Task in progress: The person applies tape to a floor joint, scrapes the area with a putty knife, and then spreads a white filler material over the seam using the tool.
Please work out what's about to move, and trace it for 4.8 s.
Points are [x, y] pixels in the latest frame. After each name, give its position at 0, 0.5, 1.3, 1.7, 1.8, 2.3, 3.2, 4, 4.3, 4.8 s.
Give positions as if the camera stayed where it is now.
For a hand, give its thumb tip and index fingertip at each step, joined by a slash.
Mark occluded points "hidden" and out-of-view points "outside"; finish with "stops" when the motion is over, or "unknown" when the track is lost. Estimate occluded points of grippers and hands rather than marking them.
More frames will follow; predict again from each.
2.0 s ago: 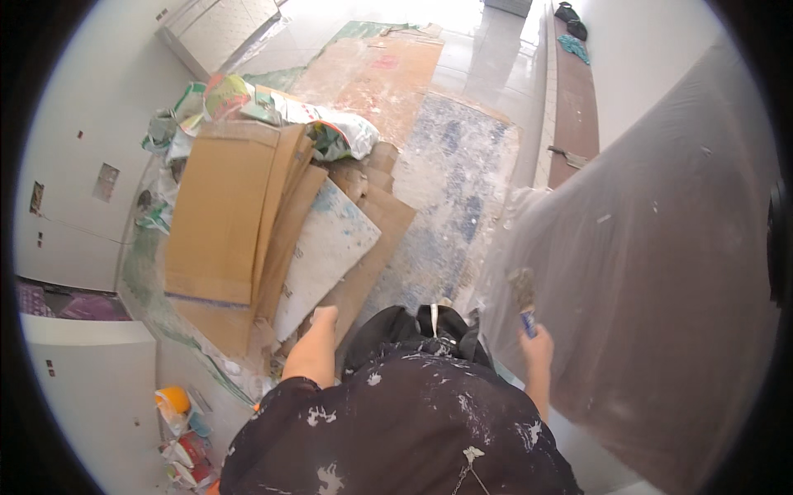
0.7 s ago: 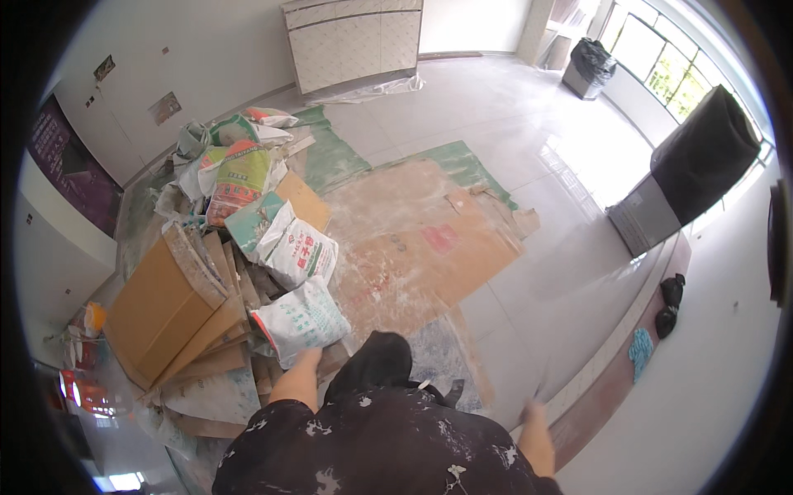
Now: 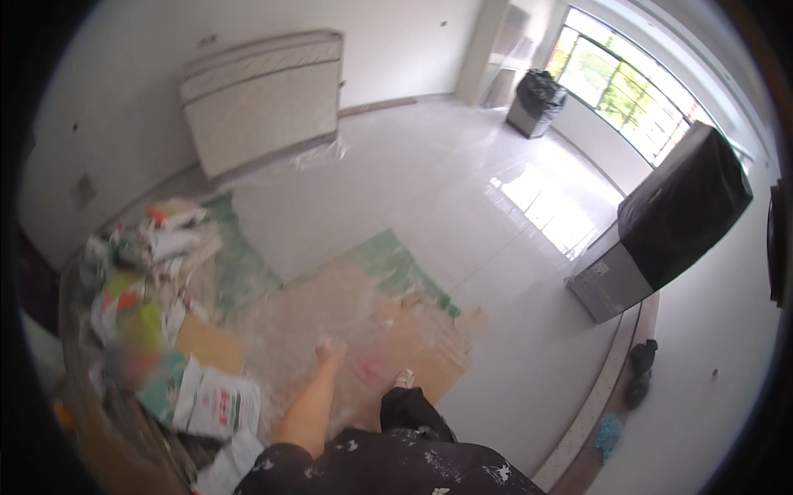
putty knife with blue handle: [527, 348] [522, 263] [530, 187] [531, 166] [519, 142] [525, 137] [534, 129] [497, 89] [483, 103] [476, 113]
left hand: [347, 349]/[331, 341] [339, 304]/[327, 303] [422, 163]/[410, 168] [408, 177]/[396, 181] [413, 175]/[402, 178] [456, 123]/[447, 125] [449, 103]/[443, 105] [460, 90]/[454, 91] [455, 103]/[451, 103] [456, 110]/[454, 108]
right hand: [483, 454]/[483, 461] [512, 280]/[512, 288] [507, 254]/[508, 262] [520, 170]/[523, 177] [517, 150]/[520, 157] [531, 189]/[533, 191] [532, 129]/[536, 131] [499, 88]/[502, 91] [487, 103]/[486, 103] [481, 114]/[480, 113]

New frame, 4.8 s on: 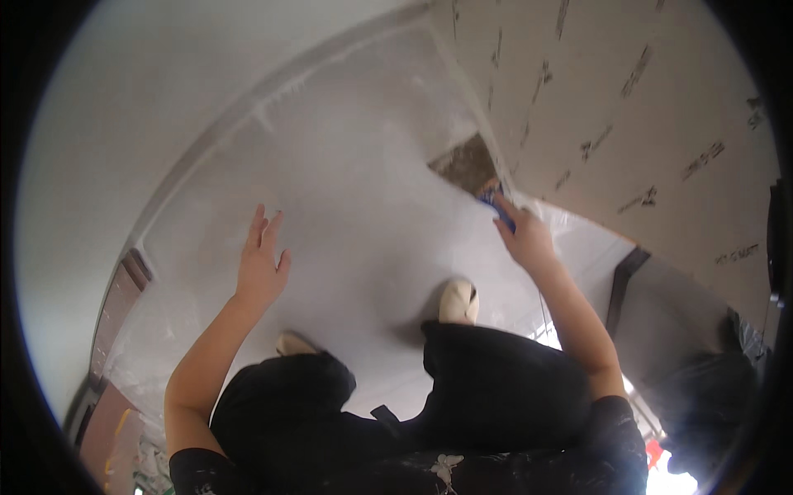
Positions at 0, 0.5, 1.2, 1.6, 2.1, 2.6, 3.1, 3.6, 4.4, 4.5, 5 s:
putty knife with blue handle: [477, 177] [470, 188] [460, 165] [467, 188] [462, 191] [475, 185] [472, 170] [472, 190] [499, 224] [497, 221] [491, 201]
left hand: [281, 248]/[277, 212] [263, 256]/[250, 218] [263, 264]/[246, 227] [262, 266]/[242, 225] [261, 266]/[238, 223] [244, 279]/[221, 243] [254, 271]/[238, 234] [253, 263]/[236, 226] [253, 256]/[241, 218] [256, 261]/[244, 223] [256, 268]/[244, 231]
right hand: [500, 222]/[500, 194] [488, 231]/[489, 205] [480, 216]/[484, 186] [479, 229]/[483, 198] [476, 226]/[478, 192] [501, 224]/[509, 196] [496, 208]/[499, 182] [492, 229]/[497, 205] [515, 266]/[518, 242] [514, 261]/[518, 237] [508, 247]/[512, 222]

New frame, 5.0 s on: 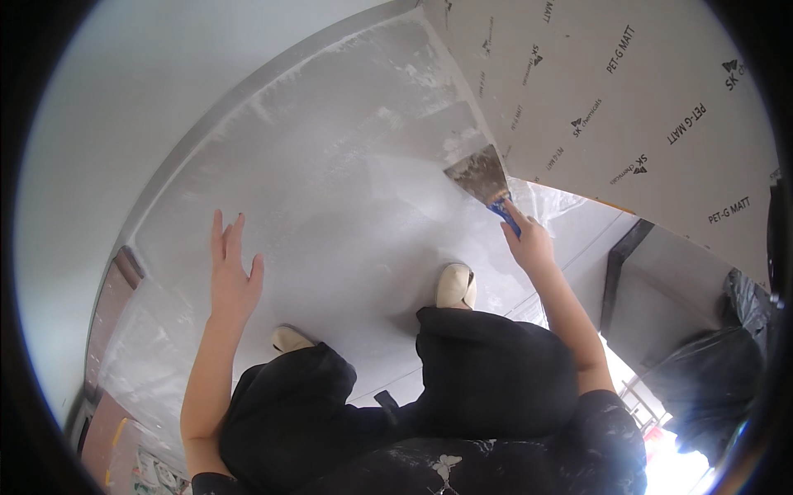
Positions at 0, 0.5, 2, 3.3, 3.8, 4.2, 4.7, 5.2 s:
putty knife with blue handle: [487, 184] [484, 180] [439, 127] [383, 99] [300, 118] [239, 163] [309, 101] [336, 83]
left hand: [251, 256]/[239, 217] [253, 256]/[238, 216] [239, 258]/[218, 221] [239, 254]/[218, 218] [258, 258]/[241, 226] [260, 266]/[243, 234] [259, 256]/[243, 225] [248, 260]/[233, 230]
right hand: [506, 230]/[508, 205] [504, 221]/[506, 196] [467, 158]/[468, 133] [419, 123]/[417, 98] [348, 128]/[329, 106] [282, 172]/[266, 150] [351, 96]/[337, 71] [354, 67]/[383, 52]

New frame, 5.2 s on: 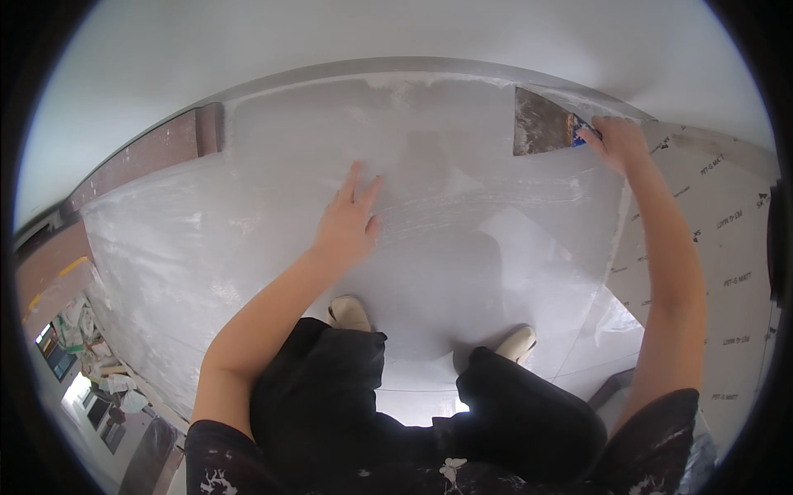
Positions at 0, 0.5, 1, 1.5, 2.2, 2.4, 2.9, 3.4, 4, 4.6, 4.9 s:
putty knife with blue handle: [553, 126] [503, 111] [388, 108] [366, 102] [304, 114] [299, 86] [247, 102] [220, 120] [211, 139] [241, 153] [224, 148]
left hand: [373, 218]/[378, 179] [373, 207]/[380, 173] [370, 205]/[377, 171] [387, 221]/[396, 192] [423, 276]/[433, 256] [411, 264]/[418, 243] [404, 254]/[411, 232] [403, 240]/[406, 215] [386, 235]/[386, 210] stops
right hand: [580, 131]/[601, 136] [530, 108]/[556, 115] [413, 100]/[452, 102] [440, 113]/[433, 104] [342, 129]/[337, 122] [343, 88]/[335, 80] [273, 90]/[270, 84] [230, 104]/[233, 100] [225, 126]/[226, 124] [280, 173]/[272, 170] [260, 152]/[249, 146]

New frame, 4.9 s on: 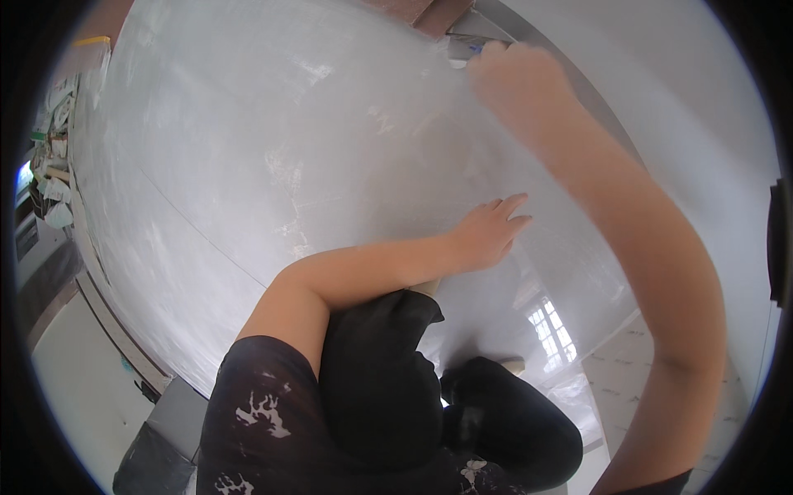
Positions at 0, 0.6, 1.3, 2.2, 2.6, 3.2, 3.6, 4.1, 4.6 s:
putty knife with blue handle: [468, 48] [497, 68] [463, 50] [570, 190] [542, 95] [601, 165] [572, 242] [533, 168] [649, 228]
left hand: [510, 234]/[528, 220] [507, 237]/[525, 225] [490, 239]/[506, 225] [503, 253]/[521, 242] [508, 276]/[527, 269] [512, 286]/[529, 280] [504, 285]/[519, 277] [493, 281]/[503, 273] [496, 280]/[509, 275]
right hand: [507, 93]/[497, 76] [564, 122]/[532, 87] [525, 103]/[498, 75] [588, 268]/[586, 235] [559, 153]/[556, 128] [626, 206]/[622, 188] [576, 285]/[579, 269] [518, 233]/[520, 213] [650, 270]/[652, 252]

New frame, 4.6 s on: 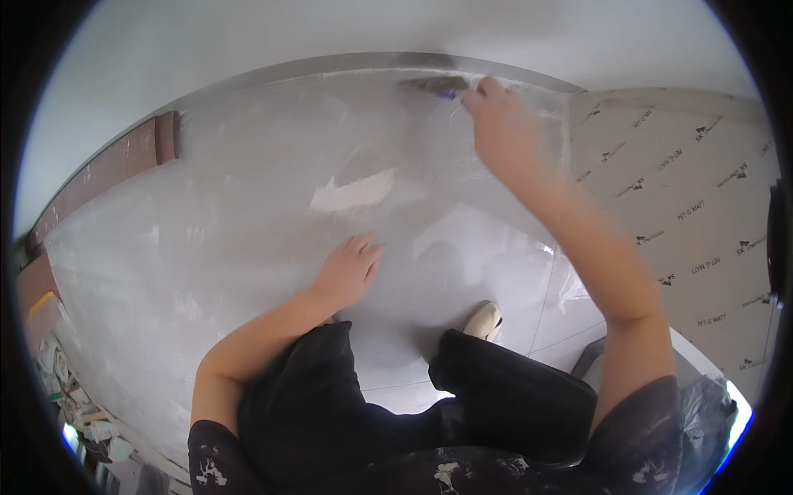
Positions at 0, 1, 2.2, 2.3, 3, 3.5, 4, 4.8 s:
putty knife with blue handle: [442, 88] [380, 80] [387, 149] [394, 96] [508, 76] [525, 101] [536, 106] [538, 93]
right hand: [491, 119]/[475, 101] [433, 82]/[425, 81] [451, 169]/[433, 156] [456, 112]/[439, 101] [543, 88]/[534, 77] [562, 118]/[552, 104] [579, 125]/[568, 114] [578, 124]/[569, 111]

